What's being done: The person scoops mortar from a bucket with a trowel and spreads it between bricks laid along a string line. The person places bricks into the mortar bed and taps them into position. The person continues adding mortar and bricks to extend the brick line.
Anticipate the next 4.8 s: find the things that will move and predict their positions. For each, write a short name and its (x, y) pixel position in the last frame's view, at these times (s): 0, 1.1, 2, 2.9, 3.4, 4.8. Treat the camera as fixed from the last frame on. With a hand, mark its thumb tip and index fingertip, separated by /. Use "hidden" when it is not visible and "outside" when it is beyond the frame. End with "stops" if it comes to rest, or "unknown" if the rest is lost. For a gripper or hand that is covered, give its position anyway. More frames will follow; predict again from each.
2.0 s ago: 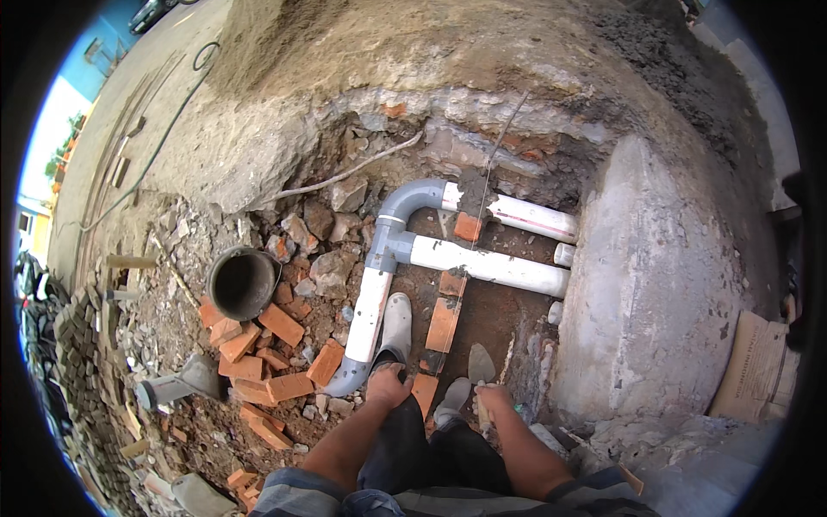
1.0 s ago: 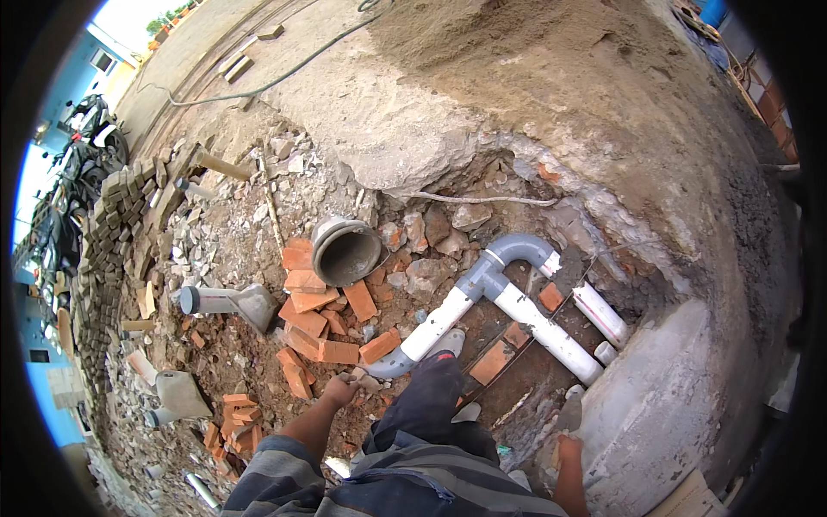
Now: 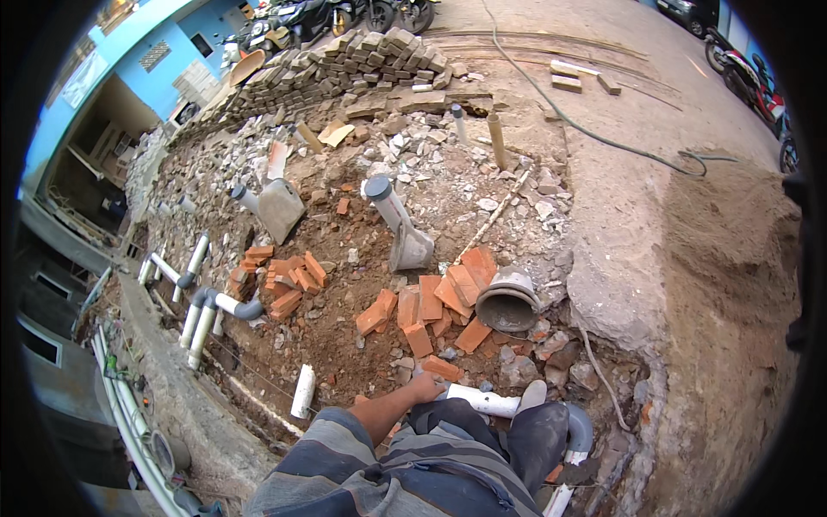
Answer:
metal masonry trowel: hidden hidden hidden hidden (520, 337) (470, 341)
left hand: (445, 389)/(440, 384) (460, 504)/(459, 502) (377, 476)/(380, 477) (414, 494)/(415, 494) (381, 505)/(381, 505) outside
right hand: (540, 490)/(542, 497) (602, 317)/(607, 323) (547, 328)/(559, 329) (508, 349)/(518, 347) (523, 353)/(527, 353) (489, 353)/(492, 343)

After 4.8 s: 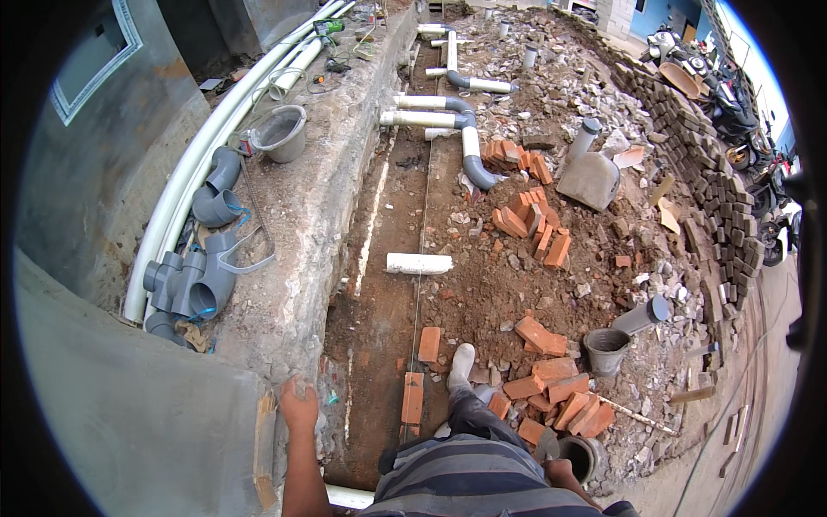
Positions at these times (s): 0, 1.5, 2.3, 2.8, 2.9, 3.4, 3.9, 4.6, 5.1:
metal masonry trowel: (547, 448) (527, 229) (533, 223) (542, 138) (533, 125) (531, 127) (531, 114) (531, 99) (528, 103)
left hand: (307, 389)/(296, 378) (333, 296)/(325, 300) (390, 151)/(388, 154) (385, 180)/(382, 186) (393, 174)/(391, 181) (401, 97)/(399, 101) (432, 98)/(428, 104) (460, 63)/(445, 69) (473, 57)/(454, 62)
right hand: (540, 470)/(548, 468) (529, 251)/(537, 255) (524, 229)/(533, 241) (539, 146)/(543, 151) (530, 133)/(534, 139) (523, 136)/(528, 140) (504, 102)/(507, 107) (530, 104)/(535, 108) (531, 105)/(534, 110)

